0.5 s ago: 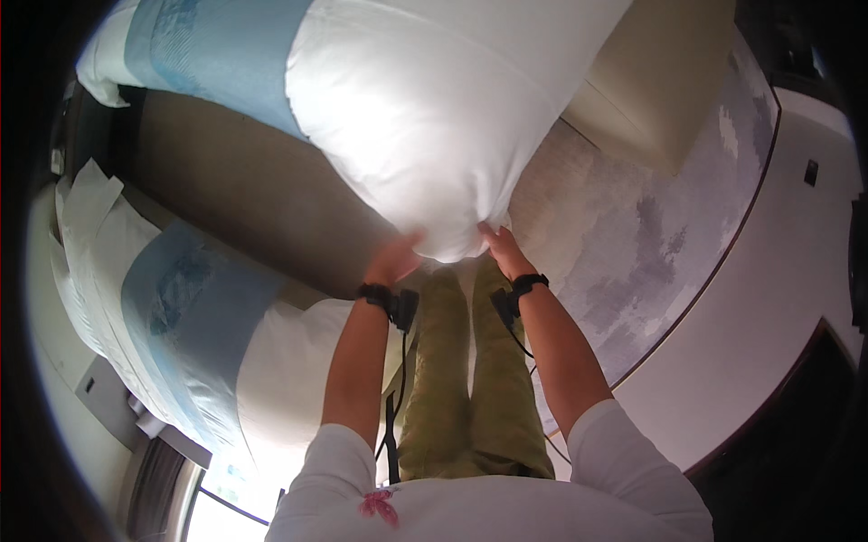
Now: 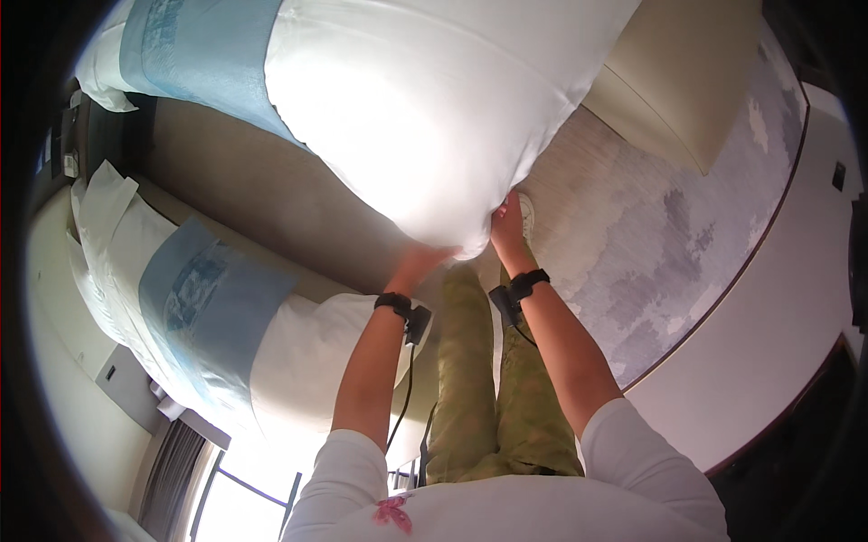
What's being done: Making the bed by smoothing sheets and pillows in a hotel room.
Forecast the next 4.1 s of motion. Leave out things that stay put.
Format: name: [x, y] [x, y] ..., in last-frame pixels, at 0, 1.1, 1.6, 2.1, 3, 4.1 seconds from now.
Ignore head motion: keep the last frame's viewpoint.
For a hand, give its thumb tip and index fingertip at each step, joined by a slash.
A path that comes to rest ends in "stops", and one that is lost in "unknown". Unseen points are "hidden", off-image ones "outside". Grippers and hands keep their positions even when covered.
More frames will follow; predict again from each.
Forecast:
white duvet: [434, 108] [519, 35] [511, 24] outside outside outside
left hand: [459, 251]/[448, 228] [507, 151]/[504, 148] [495, 148]/[494, 148] [467, 225]/[469, 228] [409, 351]/[419, 351] [261, 258]/[265, 253]
right hand: [488, 197]/[494, 185] [502, 180]/[484, 154] [501, 167]/[488, 155] [575, 158]/[572, 144] [463, 212]/[469, 207] [157, 59]/[168, 57]

